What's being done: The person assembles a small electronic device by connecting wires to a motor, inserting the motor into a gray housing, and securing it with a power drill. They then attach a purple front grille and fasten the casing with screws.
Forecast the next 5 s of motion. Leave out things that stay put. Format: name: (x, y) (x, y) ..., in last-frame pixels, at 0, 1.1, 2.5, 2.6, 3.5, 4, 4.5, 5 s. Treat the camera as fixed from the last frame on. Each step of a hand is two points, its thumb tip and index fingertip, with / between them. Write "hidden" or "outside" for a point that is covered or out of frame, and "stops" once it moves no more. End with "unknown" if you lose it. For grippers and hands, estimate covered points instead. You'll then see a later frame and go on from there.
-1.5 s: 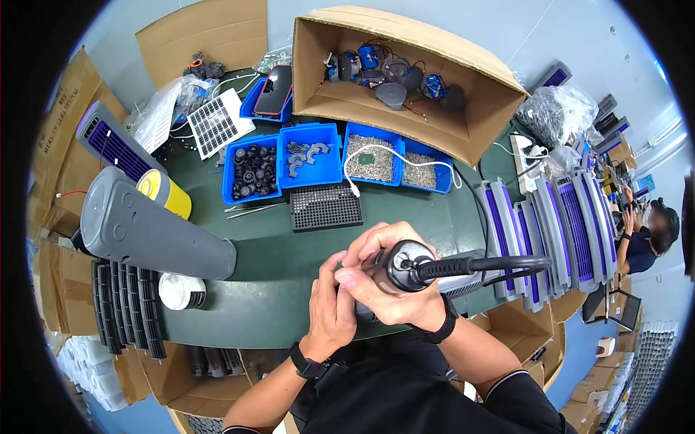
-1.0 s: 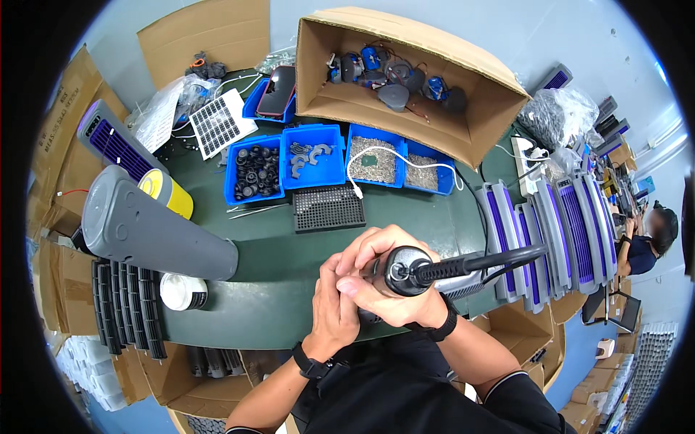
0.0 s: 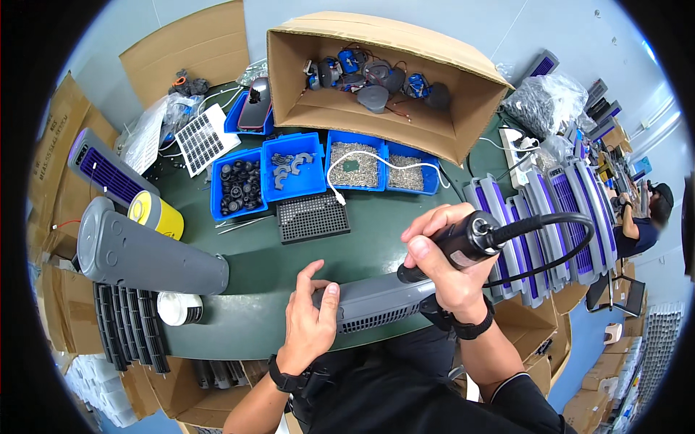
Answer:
black electric screwdriver: (451, 248) (443, 257) (493, 240) (516, 238) (464, 236) (465, 247) stops
assembled gray and purple tower fan: (386, 301) (381, 301) (367, 305) (367, 304) (373, 325) (364, 305) (362, 302) (365, 298)
left hand: (333, 288)/(318, 264) (330, 289)/(316, 264) (288, 297)/(276, 268) (290, 297)/(275, 267) (334, 356)/(275, 329) (311, 316)/(286, 266) (257, 274)/(288, 289) (259, 278)/(286, 285)
right hand: (405, 245)/(430, 228) (394, 261)/(421, 241) (474, 233)/(489, 216) (529, 226)/(526, 206) (464, 245)/(473, 214) (440, 271)/(435, 259) (437, 304)/(437, 262) (436, 290)/(433, 260)

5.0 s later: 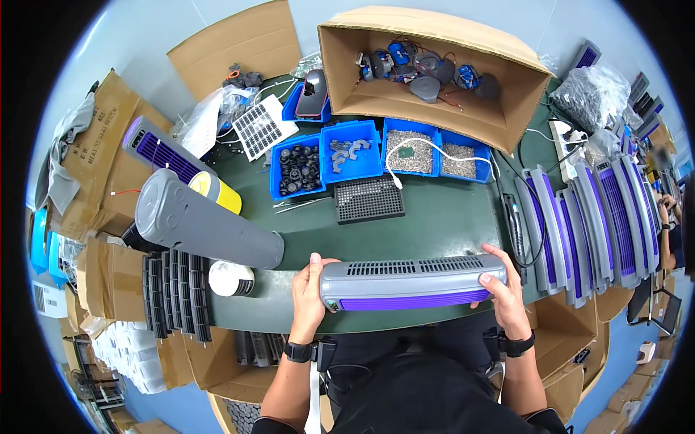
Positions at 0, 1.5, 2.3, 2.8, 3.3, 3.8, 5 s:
assembled gray and purple tower fan: (414, 283) (498, 341) (519, 350) (546, 360) hidden hidden hidden
gray fan housing with motor and rotor: (206, 227) (206, 227) (206, 227) (214, 235) (388, 267) (374, 269) (374, 269)
purple front grille with gray frame: (543, 228) (543, 228) (543, 228) (543, 228) (542, 225) (565, 222) (433, 161)
left hand: (313, 255)/(339, 264) (409, 281)/(406, 279) (278, 221)/(236, 187) (157, 200)/(109, 196) (310, 277)/(263, 217) (357, 283)/(294, 218) (338, 260)/(341, 250)
right hand: (483, 276)/(482, 248) (502, 345)/(516, 342) (517, 340)/(521, 343) (614, 305)/(615, 305) (545, 269)/(560, 244) (576, 273)/(578, 258) (445, 239)/(398, 230)

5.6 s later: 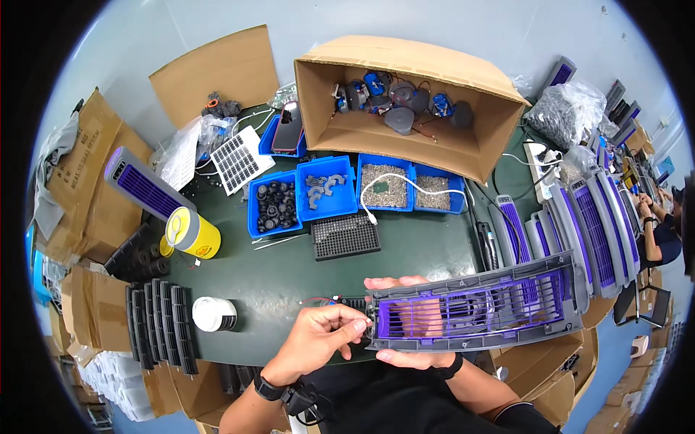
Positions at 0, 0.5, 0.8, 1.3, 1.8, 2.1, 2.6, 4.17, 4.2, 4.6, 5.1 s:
purple front grille with gray frame: (476, 307) (470, 316) (472, 316) (473, 311) (476, 313) (479, 304) (480, 306) (406, 375) (406, 375) (420, 359) (442, 324)
left hand: (364, 323)/(368, 325) (367, 330)/(363, 336) (368, 334)/(364, 339) (368, 334)/(363, 340) (372, 331)/(368, 339) (365, 328)/(362, 327) (365, 329)/(351, 318) (352, 325)/(350, 322) (351, 325)/(349, 322) (358, 318)/(356, 314) (311, 312)/(313, 307)
right hand: (379, 356)/(402, 278) (379, 363)/(400, 284) (380, 365)/(400, 287) (378, 365)/(397, 288) (380, 368)/(402, 290) (381, 363)/(404, 281) (382, 362)/(407, 284) (350, 361)/(370, 306) (350, 361)/(369, 308) (349, 355)/(378, 294) (364, 360)/(381, 288)

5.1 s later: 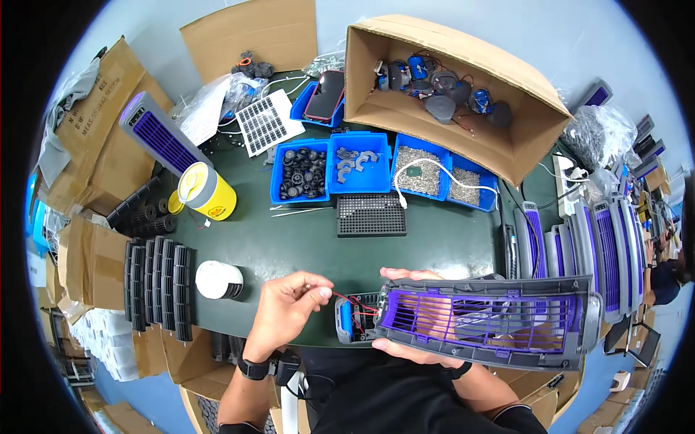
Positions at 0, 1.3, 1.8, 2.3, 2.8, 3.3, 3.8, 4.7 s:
purple front grille with gray frame: (484, 320) (487, 301) (486, 301) (481, 309) (469, 338) (417, 287) (393, 310) (401, 300)
white power cable: (446, 171) (446, 171) (446, 171) (446, 171) (446, 171) (446, 171) (443, 175) (472, 229)
left hand: (326, 290)/(329, 285) (375, 300)/(373, 298) (368, 300)/(375, 301) (372, 303)/(371, 285) (392, 356)/(422, 327) (370, 326)/(370, 292) (381, 329)/(384, 306) (381, 316)/(396, 279)
right hand: (378, 347)/(410, 275) (390, 350)/(414, 276) (389, 352)/(410, 278) (384, 355)/(410, 279) (443, 315)/(442, 283) (440, 264)/(441, 239) (398, 224)/(393, 205) (471, 285)/(472, 279)

